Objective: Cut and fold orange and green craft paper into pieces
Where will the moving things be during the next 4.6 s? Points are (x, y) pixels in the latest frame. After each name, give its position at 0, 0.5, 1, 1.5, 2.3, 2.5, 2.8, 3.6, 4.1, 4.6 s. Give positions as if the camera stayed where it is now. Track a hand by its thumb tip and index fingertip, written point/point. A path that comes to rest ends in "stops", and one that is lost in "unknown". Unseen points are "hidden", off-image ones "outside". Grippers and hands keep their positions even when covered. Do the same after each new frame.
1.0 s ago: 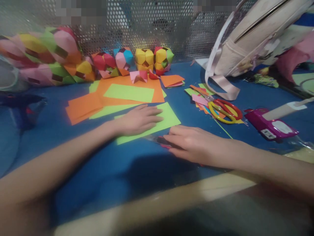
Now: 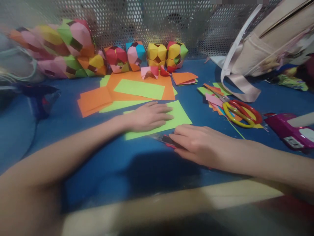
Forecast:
red and black utility knife: (171, 142) (170, 142) (168, 143) (167, 144) (165, 146) (164, 147) (163, 147) (161, 148) (161, 148) (158, 149)
right hand: (176, 149)/(175, 147) (173, 149)/(172, 146) (172, 149)/(169, 146) (170, 150)/(167, 147) (167, 151)/(164, 148) (166, 153)/(164, 151) (164, 154)/(164, 152) (162, 156)/(160, 152) (160, 156)/(159, 153) (158, 155)/(155, 152)

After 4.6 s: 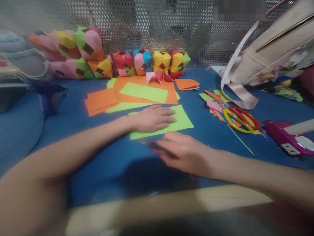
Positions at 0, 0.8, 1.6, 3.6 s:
red and black utility knife: (161, 149) (152, 151) (228, 89) (221, 101)
left hand: (167, 126)/(175, 122) (168, 126)/(175, 122) (163, 123)/(170, 120) (160, 128)/(179, 119)
right hand: (162, 155)/(158, 152) (155, 158)/(153, 154) (220, 96)/(222, 99) (203, 116)/(195, 116)

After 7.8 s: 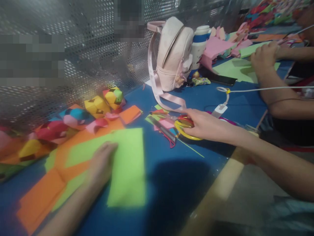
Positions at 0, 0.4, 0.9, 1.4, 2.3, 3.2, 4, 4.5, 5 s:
scissors with yellow and red handles: (183, 125) (169, 140) (164, 146) (163, 147) (164, 146) (164, 149) (164, 149) (175, 132) (186, 132)
green paper rectangle: hidden (131, 165) (135, 170) (139, 171) (141, 172) (141, 171) (142, 172) (136, 169) (134, 164)
right hand: (181, 129)/(177, 115) (158, 147)/(158, 137) (151, 151)/(153, 142) (149, 157)/(152, 142) (150, 150)/(154, 143) (148, 154)/(152, 143) (148, 153)/(152, 146) (170, 136)/(168, 123) (184, 130)/(187, 129)

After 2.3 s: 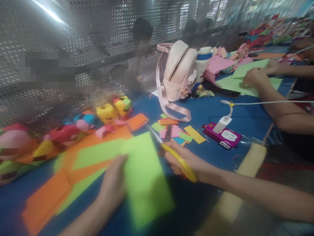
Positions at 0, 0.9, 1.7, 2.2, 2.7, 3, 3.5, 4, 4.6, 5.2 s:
scissors with yellow and red handles: (172, 153) (172, 156) (172, 156) (181, 140) (192, 141) (194, 141) stops
green paper rectangle: (147, 178) (147, 178) (148, 179) (142, 175) (139, 170) (138, 168) (139, 154) (142, 162) (141, 172) (134, 178)
green paper rectangle: (98, 153) (98, 153) (98, 153) (98, 153) (98, 153) (98, 153) (98, 153) (98, 153) (98, 153) (86, 152)
left hand: (130, 156)/(129, 154) (129, 156)/(128, 155) (131, 156)/(129, 157) (128, 153)/(123, 154) (126, 150)/(119, 152) (127, 149)/(120, 153) (136, 156)/(131, 149) (140, 163)/(138, 150) (108, 150)/(108, 142) unknown
right hand: (159, 156)/(161, 150) (156, 159)/(158, 150) (157, 158)/(159, 152) (177, 144)/(175, 131) (190, 139)/(192, 138) (149, 155)/(150, 149) (148, 145)/(155, 147) (150, 143)/(156, 142) (154, 149)/(154, 149) (145, 155)/(149, 150)

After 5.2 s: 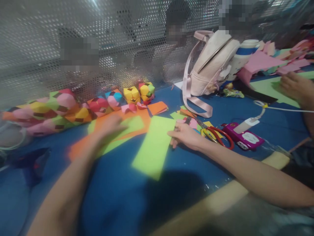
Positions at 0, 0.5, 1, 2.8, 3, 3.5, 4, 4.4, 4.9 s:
green paper rectangle: (155, 147) (138, 143) (130, 140) (132, 131) stops
green paper rectangle: (121, 118) (115, 114) hidden (167, 130) (169, 132) (176, 146) (179, 148) (177, 150) (176, 153)
right hand: (163, 134)/(167, 132) (151, 131)/(153, 128) (140, 124)/(137, 121) (178, 119)/(180, 119) (175, 121)/(176, 120) (168, 133)/(169, 130) (170, 136)/(171, 141) (166, 147)/(172, 150) (169, 149)/(171, 153)

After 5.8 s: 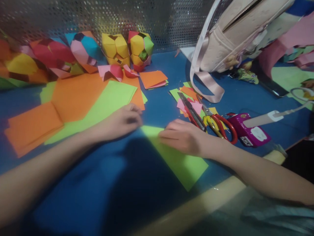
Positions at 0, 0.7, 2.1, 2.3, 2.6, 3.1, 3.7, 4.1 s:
green paper rectangle: (177, 155) (177, 155) (178, 156) (178, 157) (178, 157) (175, 155) (176, 152) (173, 142)
right hand: (162, 141)/(164, 146) (164, 142)/(164, 144) (166, 144)/(170, 149) (167, 144)/(173, 151) (166, 140)/(164, 143) (178, 141)/(172, 139) (188, 123)/(181, 124) (179, 127)/(174, 126)

